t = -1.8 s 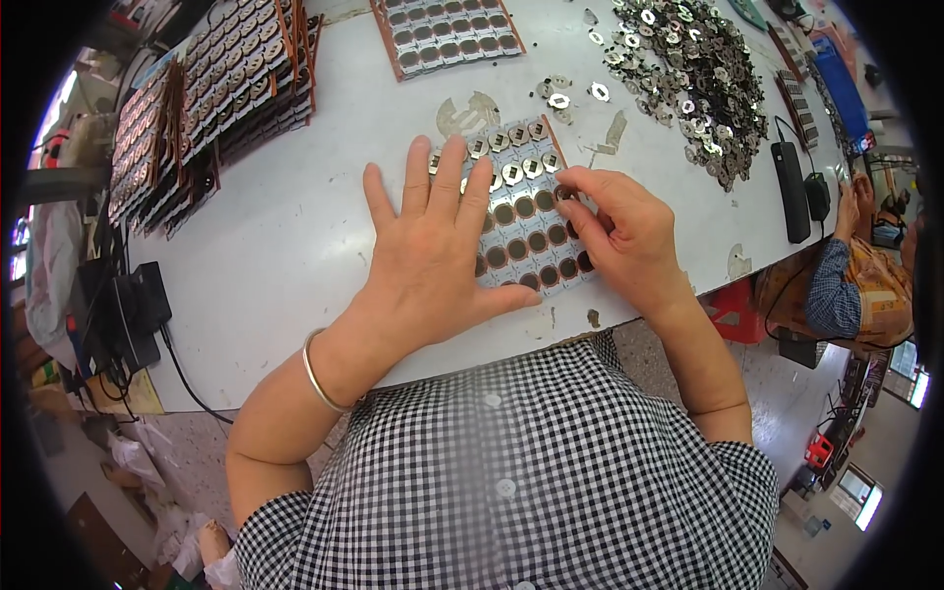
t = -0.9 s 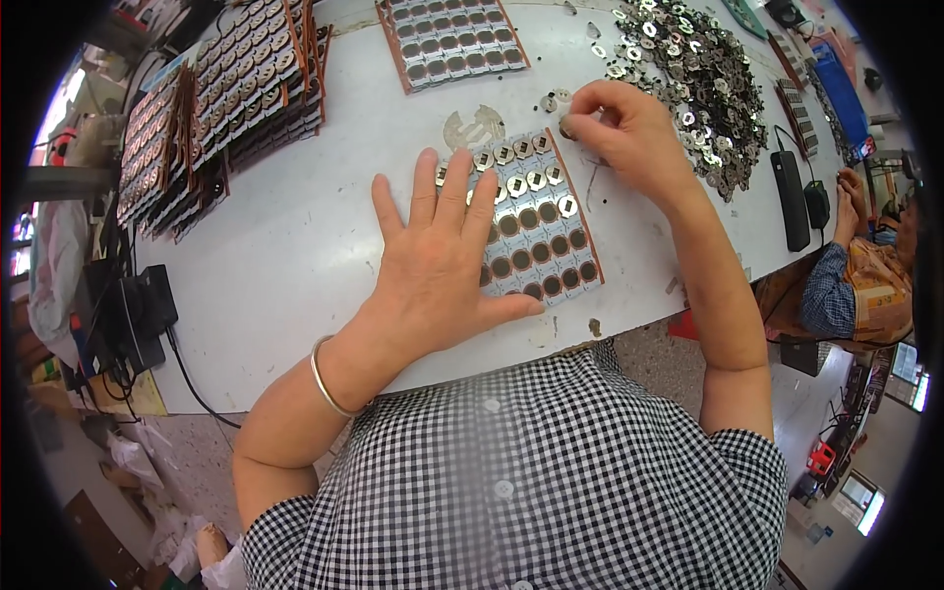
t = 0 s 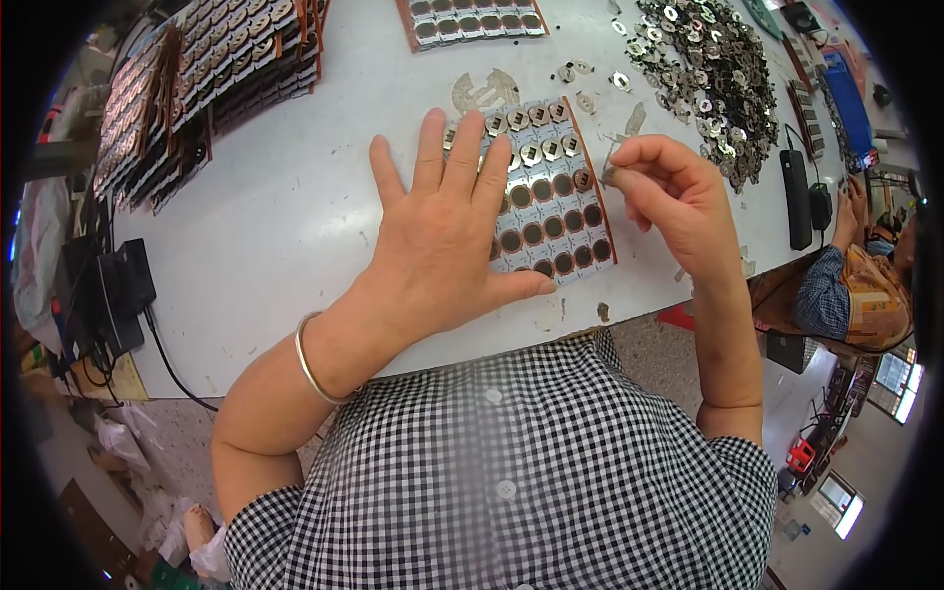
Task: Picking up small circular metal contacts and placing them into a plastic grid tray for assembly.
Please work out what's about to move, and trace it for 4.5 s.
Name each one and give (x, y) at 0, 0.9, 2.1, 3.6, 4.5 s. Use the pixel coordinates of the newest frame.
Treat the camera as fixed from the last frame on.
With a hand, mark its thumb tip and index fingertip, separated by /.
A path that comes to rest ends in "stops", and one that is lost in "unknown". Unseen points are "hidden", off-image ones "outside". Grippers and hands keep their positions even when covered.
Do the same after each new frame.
round metal contact: (609, 174) (563, 185) (552, 186) stops
round metal contact: hidden hidden (585, 100) (546, 179) (527, 186)
right hand: (613, 179)/(600, 163) (577, 182)/(566, 165) (593, 129)/(585, 97) (568, 160)/(554, 158) (536, 184)/(523, 161)

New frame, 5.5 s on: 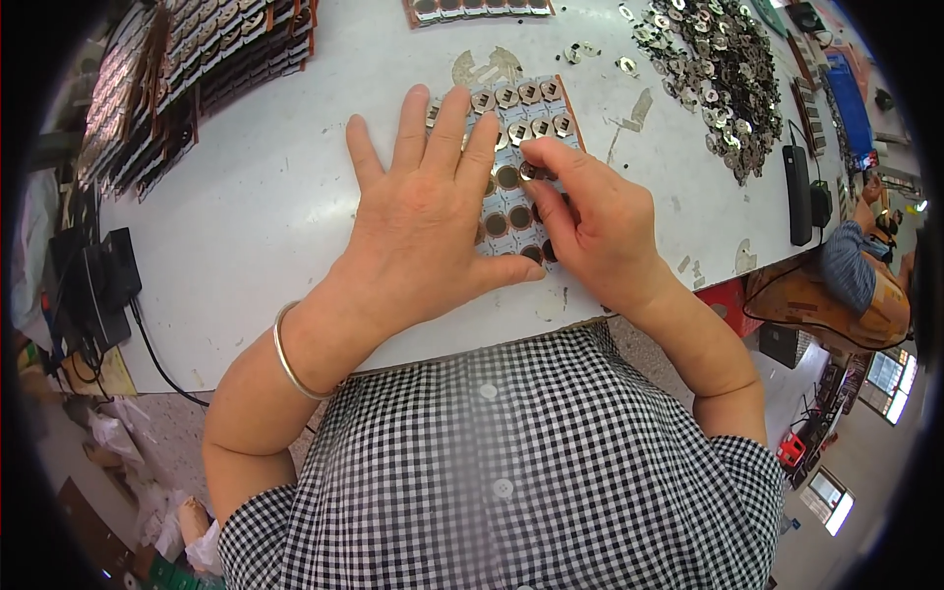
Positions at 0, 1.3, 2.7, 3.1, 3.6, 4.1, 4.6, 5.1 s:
round metal contact: hidden (632, 139) (510, 175) stops
left hand: (521, 267)/(485, 115) (512, 271)/(477, 119) (521, 262)/(486, 116) (523, 260)/(487, 115) (520, 260)/(487, 116) (522, 268)/(484, 117) (525, 274)/(486, 115) (515, 265)/(451, 104)
right hand: (539, 183)/(526, 141) (638, 145)/(631, 127) (527, 172)/(512, 156) (520, 189)/(502, 157) (518, 190)/(495, 152) (586, 40)/(583, 18) (593, 48)/(576, 32) (581, 42)/(577, 27)

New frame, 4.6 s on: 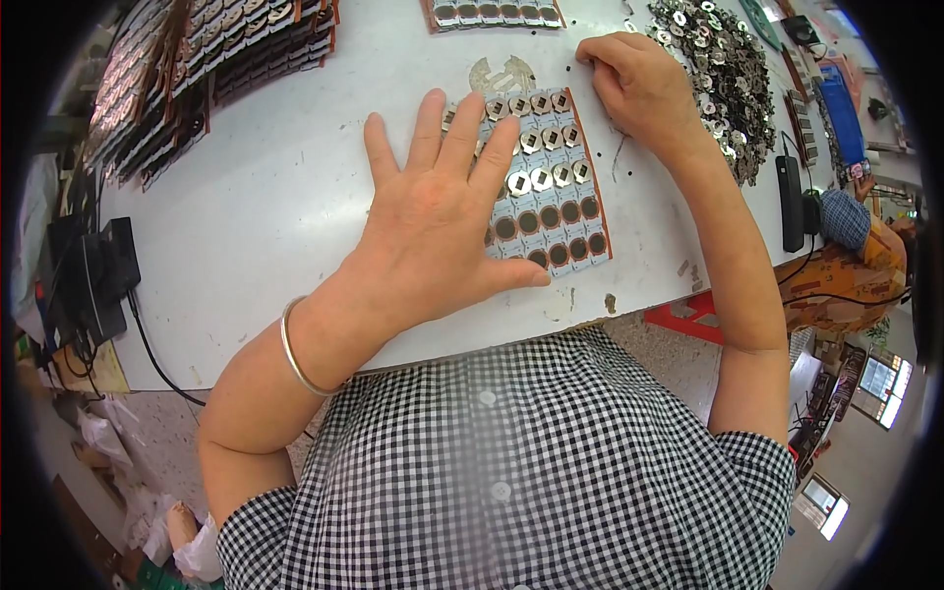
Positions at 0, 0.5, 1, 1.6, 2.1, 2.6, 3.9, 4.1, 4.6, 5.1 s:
round metal contact: (583, 56) (585, 56) (580, 67) (497, 187) (495, 183) (496, 188) hidden hidden hidden (490, 188)
round metal contact: hidden hidden hidden hidden hidden (580, 48) (484, 184) (481, 185) (474, 195) (471, 195)
left hand: (532, 276)/(501, 120) (522, 267)/(468, 108) (511, 257)/(469, 108) (507, 233)/(481, 110) (500, 227)/(480, 105) (500, 233)/(481, 108) (496, 229)/(468, 104) (491, 221)/(465, 104) (487, 217)/(464, 100) (499, 238)/(464, 99)
right hand: (600, 61)/(585, 45) (589, 55)/(585, 41) (587, 75)/(576, 66) (507, 188)/(501, 173) (510, 183)/(498, 156) (508, 199)/(491, 163) (495, 172)/(488, 160) (494, 174)/(482, 164) (489, 182)/(474, 156) (482, 197)/(470, 157)

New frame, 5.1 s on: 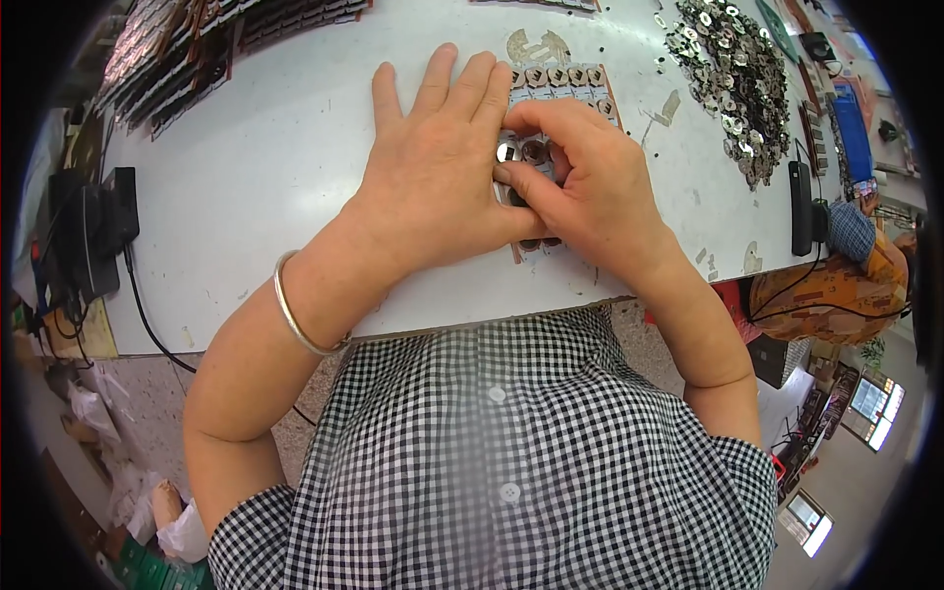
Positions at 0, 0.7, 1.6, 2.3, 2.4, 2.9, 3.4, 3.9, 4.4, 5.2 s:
gray grid tray with orange edges: (569, 150) (569, 150) (569, 150) (569, 150) (569, 150) (557, 137) (563, 142) (538, 136) stops
round metal contact: hidden hidden hidden hidden (657, 62) (646, 59) (655, 114) (598, 164) stops
left hand: (522, 209)/(499, 66) (507, 202)/(495, 67) (507, 197)/(500, 67) (486, 209)/(481, 69) (480, 204)/(473, 60) (473, 162)/(474, 63) (531, 209)/(513, 67) unknown
right hand: (512, 162)/(504, 120) (513, 164)/(503, 130) (515, 172)/(501, 140) (646, 68)/(642, 45) (662, 68)/(658, 52) (652, 58)/(649, 51) (658, 113)/(647, 97) (601, 170)/(590, 158) (600, 170)/(594, 155) (594, 184)/(590, 154)

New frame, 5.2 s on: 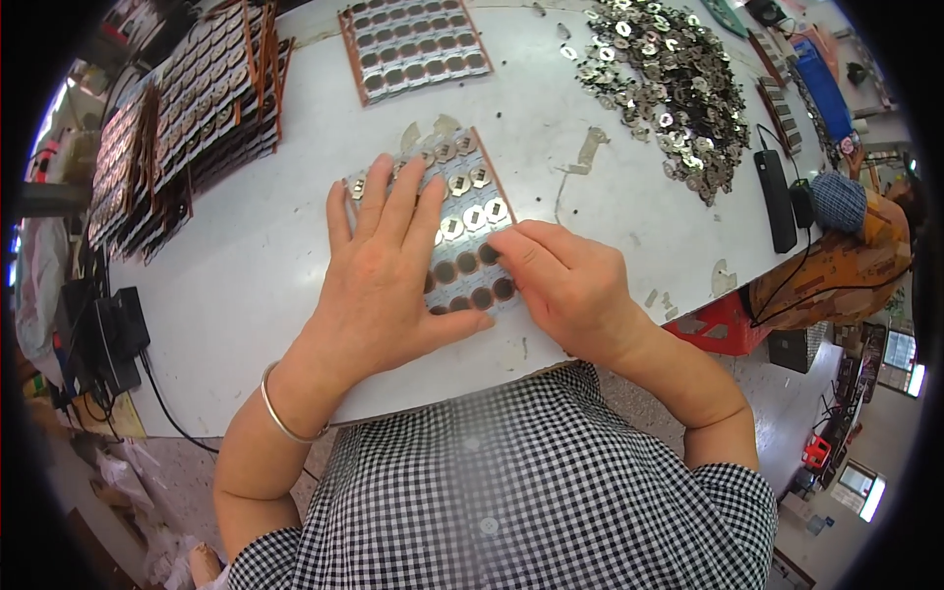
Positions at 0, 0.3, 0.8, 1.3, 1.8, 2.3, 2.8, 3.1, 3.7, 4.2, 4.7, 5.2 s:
round metal contact: hidden hidden (584, 156) (542, 232) (476, 263) (479, 266) stops
handful of metal contacts: hidden hidden hidden hidden hidden hidden hidden (604, 51) (585, 58) (553, 106) stops
left hand: (468, 313)/(431, 181) (460, 320)/(426, 185) (466, 315)/(434, 181) (469, 309)/(434, 181) (473, 306)/(438, 181) (475, 306)/(440, 180) (464, 310)/(435, 181) (468, 316)/(430, 188) (469, 320)/(432, 189) (459, 328)/(429, 198) (462, 341)/(425, 208) (468, 357)/(435, 226)
right hand: (518, 256)/(501, 232) (612, 151)/(599, 127) (603, 153)/(594, 143) (560, 224)/(549, 213) (501, 246)/(493, 234) (505, 259)/(488, 238) (575, 116)/(581, 76) (567, 58)/(589, 25) (569, 39)/(574, 36) (584, 47)/(569, 68) (593, 141)/(590, 130) (562, 164)/(546, 150)

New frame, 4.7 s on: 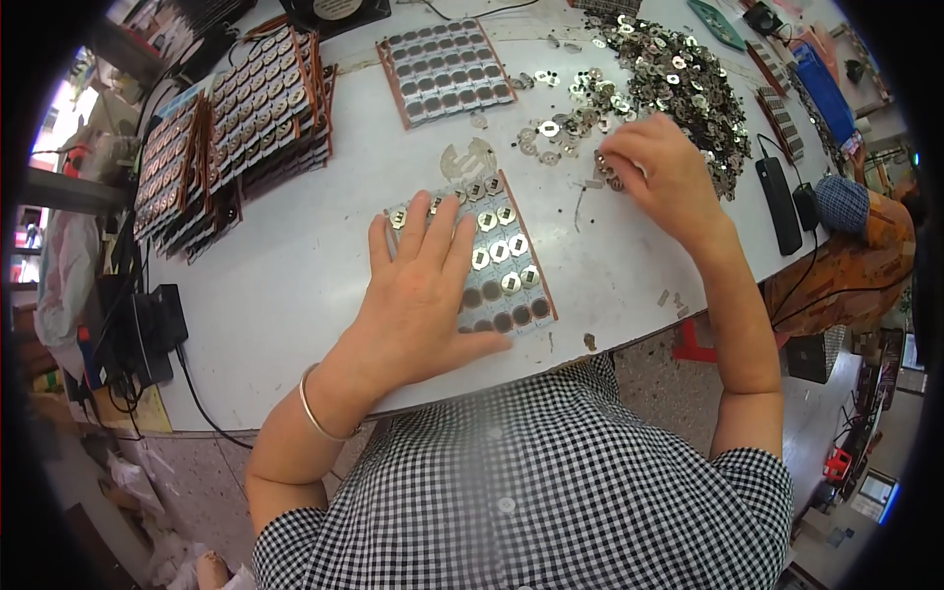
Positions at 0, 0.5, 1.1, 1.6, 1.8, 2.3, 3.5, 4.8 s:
round metal contact: hidden (563, 180) (574, 201) (585, 195) (585, 187) (515, 285) (514, 287) (512, 294)
right hand: (607, 159)/(604, 150) (581, 181)/(566, 169) (606, 198)/(593, 185) (587, 195)/(585, 184) (589, 186)/(581, 171) (528, 281)/(514, 270) (524, 294)/(508, 272) (546, 166)/(529, 153)

